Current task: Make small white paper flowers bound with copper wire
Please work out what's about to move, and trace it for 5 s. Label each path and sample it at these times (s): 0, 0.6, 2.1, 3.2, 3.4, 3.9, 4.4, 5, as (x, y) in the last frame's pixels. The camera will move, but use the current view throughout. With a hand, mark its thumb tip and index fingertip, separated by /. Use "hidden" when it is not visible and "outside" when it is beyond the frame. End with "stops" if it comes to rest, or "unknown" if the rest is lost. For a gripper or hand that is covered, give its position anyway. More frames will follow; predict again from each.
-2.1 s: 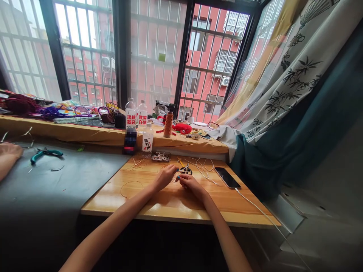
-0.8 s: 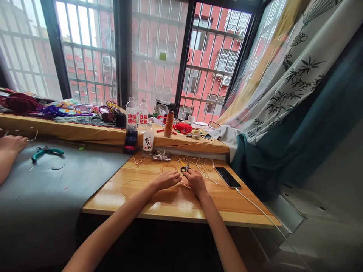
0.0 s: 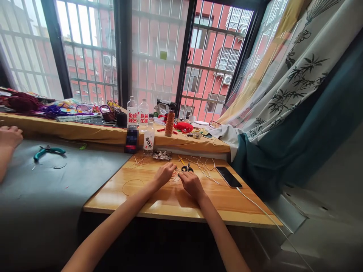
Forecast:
white paper cord bundle with copper wire: (176, 174) (180, 171) (181, 171) (184, 173) (184, 174) (187, 174) (186, 170) (183, 170)
left hand: (173, 170)/(176, 169) (177, 165)/(178, 169) (178, 167)/(179, 170) (179, 171)/(180, 175) (180, 172)/(180, 174) (186, 175)/(180, 176) (182, 167)/(182, 166) (180, 167)/(181, 164)
right hand: (181, 177)/(178, 176) (181, 177)/(177, 176) (181, 179)/(179, 178) (185, 174)/(184, 175) (184, 174)/(185, 176) (185, 175)/(181, 174) (181, 165)/(180, 169) (183, 173)/(182, 167)

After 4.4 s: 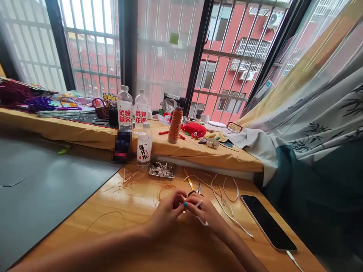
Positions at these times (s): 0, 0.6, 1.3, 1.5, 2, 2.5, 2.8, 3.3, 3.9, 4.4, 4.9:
white paper cord bundle with copper wire: (193, 211) (188, 206) (183, 206) (185, 210) (186, 207) (188, 208) (189, 213) (190, 218) (189, 223) (189, 221) (189, 220)
left hand: (187, 205)/(187, 199) (184, 199)/(186, 192) (187, 205)/(190, 202) (187, 204)/(188, 204) (184, 199)/(183, 200) (185, 203)/(187, 204) (186, 204)/(190, 204) (186, 205)/(191, 203) (189, 209)/(190, 210) stops
right hand: (186, 201)/(183, 206) (188, 215)/(187, 200) (186, 211)/(181, 211) (187, 210)/(181, 210) (189, 212)/(184, 206) (191, 207)/(187, 209) (191, 206)/(186, 211) (191, 209)/(191, 220) (189, 214)/(189, 224) (190, 206)/(188, 218) (190, 208)/(189, 217)

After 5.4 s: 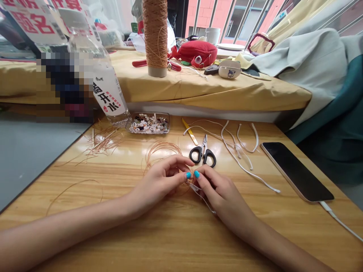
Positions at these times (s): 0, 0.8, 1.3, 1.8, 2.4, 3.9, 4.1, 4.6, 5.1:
white paper cord bundle with copper wire: (195, 188) (196, 188) (191, 193) (190, 194) (190, 195) (194, 187) (193, 187) (192, 188) (194, 183)
left hand: (191, 173)/(195, 165) (190, 174)/(191, 174) (189, 172)/(189, 171) (190, 174)/(191, 174) (190, 174)/(191, 174) (190, 175)/(191, 175) (189, 175)/(191, 175) (187, 167)/(190, 164) (192, 174)/(191, 165)

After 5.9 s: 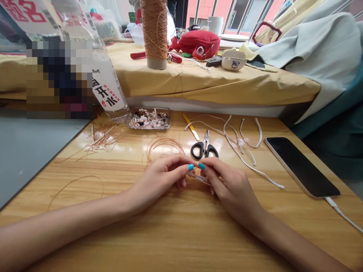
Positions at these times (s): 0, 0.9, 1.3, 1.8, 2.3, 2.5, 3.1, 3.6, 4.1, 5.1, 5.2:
white paper cord bundle with copper wire: (196, 175) (198, 181) (198, 183) (194, 181) (193, 182) (194, 182) (196, 177) (195, 175) (195, 176) (194, 173) (193, 173)
left hand: (192, 167)/(198, 166) (197, 171)/(197, 175) (197, 175)/(194, 176) (193, 174)/(199, 171) (192, 174)/(197, 178) (193, 173)/(195, 177) (194, 172)/(189, 177) (193, 169)/(189, 172) (193, 169)/(190, 174) (192, 166)/(187, 172) (193, 166)/(187, 172)
right hand: (204, 167)/(197, 169) (210, 173)/(194, 173) (208, 175)/(192, 173) (201, 183)/(191, 176) (202, 183)/(193, 175) (203, 180)/(195, 174) (208, 170)/(202, 172) (205, 175)/(200, 172) (205, 171)/(200, 171) (208, 171)/(201, 169) (206, 173)/(200, 172)

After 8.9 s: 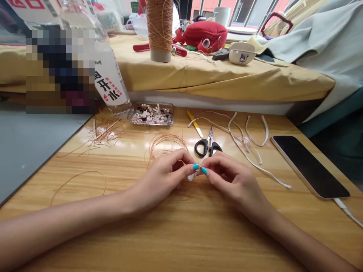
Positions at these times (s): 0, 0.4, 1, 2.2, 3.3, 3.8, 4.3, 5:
white paper cord bundle with copper wire: (197, 173) (197, 175) (195, 176) (201, 172) (204, 164) (202, 169) stops
left hand: (199, 166)/(195, 172) (198, 167)/(197, 172) (199, 168)/(197, 173) (199, 170)/(197, 177) (193, 167)/(202, 161) (198, 174)/(206, 168) (200, 174)/(204, 170) (195, 172)/(201, 173)
right hand: (207, 169)/(201, 170) (205, 168)/(202, 172) (202, 170)/(202, 174) (215, 165)/(210, 173) (212, 158)/(211, 164) (213, 163)/(211, 169) (211, 165)/(207, 170) (215, 160)/(212, 166)

